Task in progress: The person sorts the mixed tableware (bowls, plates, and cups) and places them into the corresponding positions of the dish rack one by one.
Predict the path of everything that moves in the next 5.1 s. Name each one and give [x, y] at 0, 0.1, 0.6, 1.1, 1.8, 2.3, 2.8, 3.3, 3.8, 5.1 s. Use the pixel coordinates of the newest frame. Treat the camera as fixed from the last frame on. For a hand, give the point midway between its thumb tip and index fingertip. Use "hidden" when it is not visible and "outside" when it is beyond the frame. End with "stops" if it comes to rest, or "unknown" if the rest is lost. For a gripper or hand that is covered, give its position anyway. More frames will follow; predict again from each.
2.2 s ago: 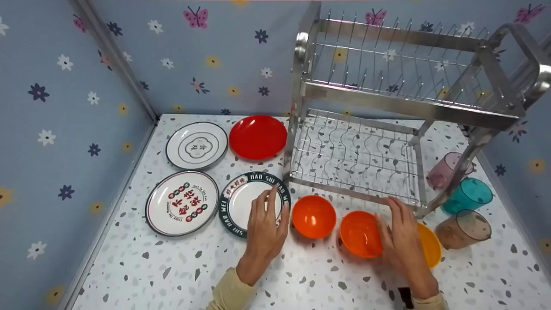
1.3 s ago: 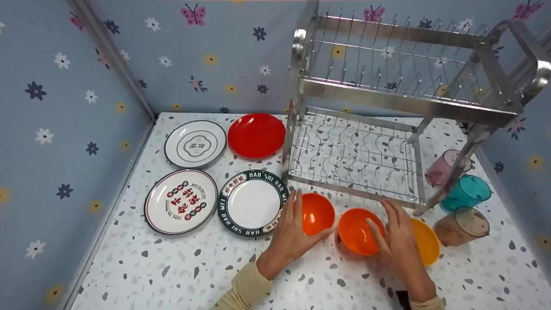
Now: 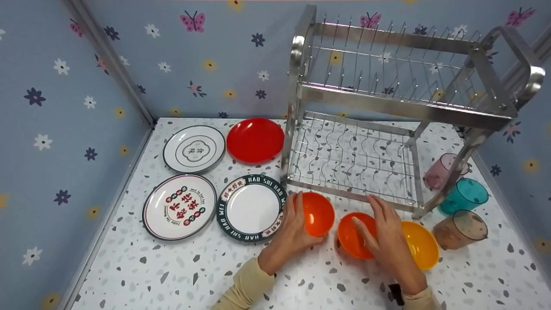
orange bowl: [314, 214] [316, 212] [328, 213] [337, 214] [336, 216] [336, 218] [340, 216] [337, 211] [337, 198] [331, 155]
left hand: [307, 208] [308, 207] [321, 207] [329, 211] [334, 213] [331, 213] [336, 213] [330, 205] [321, 196] [291, 139]
right hand: [354, 203] [352, 203] [340, 198] [336, 199] [333, 195] [326, 201] [324, 211] [322, 205] [324, 192] [321, 151]

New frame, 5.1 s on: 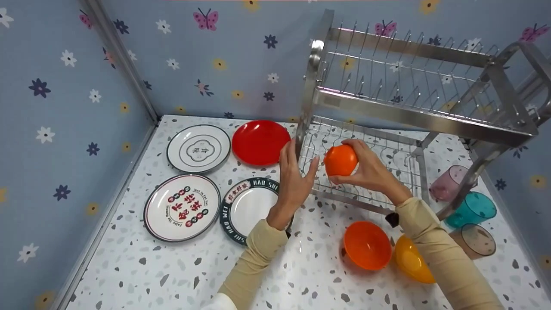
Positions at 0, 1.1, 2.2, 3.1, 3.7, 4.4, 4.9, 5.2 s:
orange bowl: [341, 162] [329, 140] [321, 134] stops
right hand: [330, 157] [318, 137] [312, 130] [311, 131] [309, 127] [313, 134] [324, 147] [325, 161]

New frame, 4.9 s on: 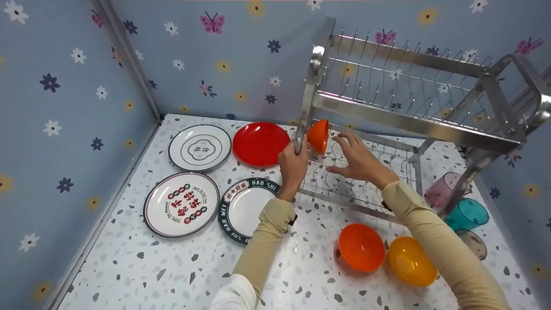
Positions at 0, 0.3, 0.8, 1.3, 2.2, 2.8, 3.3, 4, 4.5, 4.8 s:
orange bowl: [362, 247] [362, 247] [362, 247] [362, 247] [355, 248] [354, 241] [352, 231] [349, 218] [347, 215] [346, 213]
left hand: [299, 142] [298, 143] [297, 144] [297, 145] [297, 146] [299, 144] [298, 147] [328, 172] [345, 187] [351, 194]
right hand: [323, 150] [323, 163] [323, 195] [324, 219] [334, 246] [335, 238] [335, 225] [333, 211] stops

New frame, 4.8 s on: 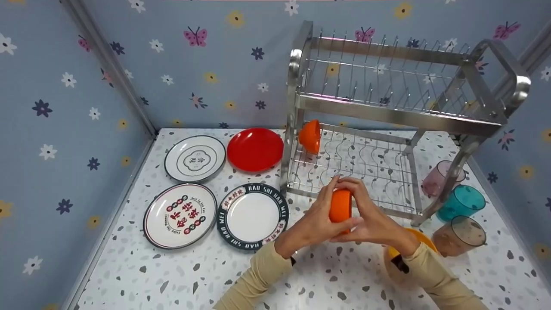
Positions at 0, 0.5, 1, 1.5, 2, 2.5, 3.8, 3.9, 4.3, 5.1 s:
orange bowl: [339, 209] [341, 204] [340, 196] [337, 185] [334, 169] [334, 152] [334, 141] stops
left hand: [343, 190] [344, 190] [344, 187] [341, 178] [337, 163] [338, 148] [338, 137] [338, 138] [337, 140] [333, 137]
right hand: [327, 210] [332, 206] [339, 200] [345, 195] [361, 202] [382, 215] [397, 233] [399, 233] [401, 238] [402, 245]

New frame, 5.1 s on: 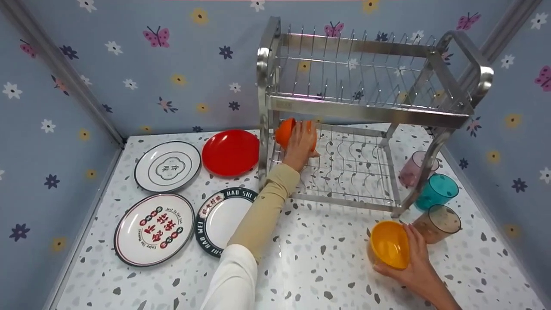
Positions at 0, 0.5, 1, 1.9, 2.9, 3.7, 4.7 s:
yellow bowl: [390, 245] [392, 244] [392, 244] [390, 243] [391, 237] [386, 229] [378, 219]
left hand: [310, 135] [306, 134] [304, 133] [300, 133] [315, 128] [327, 146] [344, 173]
right hand: [384, 239] [390, 240] [389, 238] [384, 237] [386, 232] [380, 223] [374, 214]

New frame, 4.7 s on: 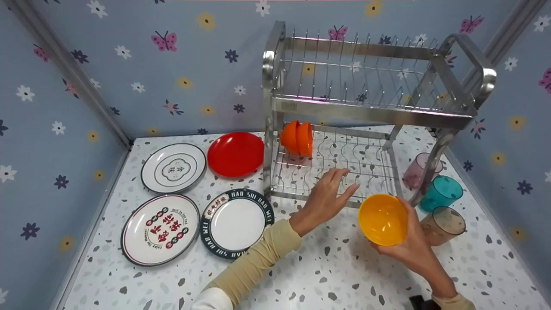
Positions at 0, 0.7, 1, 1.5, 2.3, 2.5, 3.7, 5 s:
yellow bowl: [382, 220] [377, 214] [377, 214] [371, 215] [366, 204] [365, 203] [348, 178] [338, 159]
left hand: [348, 175] [366, 191] [370, 194] [373, 203] [371, 200] [370, 198] [355, 172] [348, 153]
right hand: [378, 215] [370, 210] [370, 211] [363, 210] [368, 207] [368, 207] [401, 189] [413, 172]

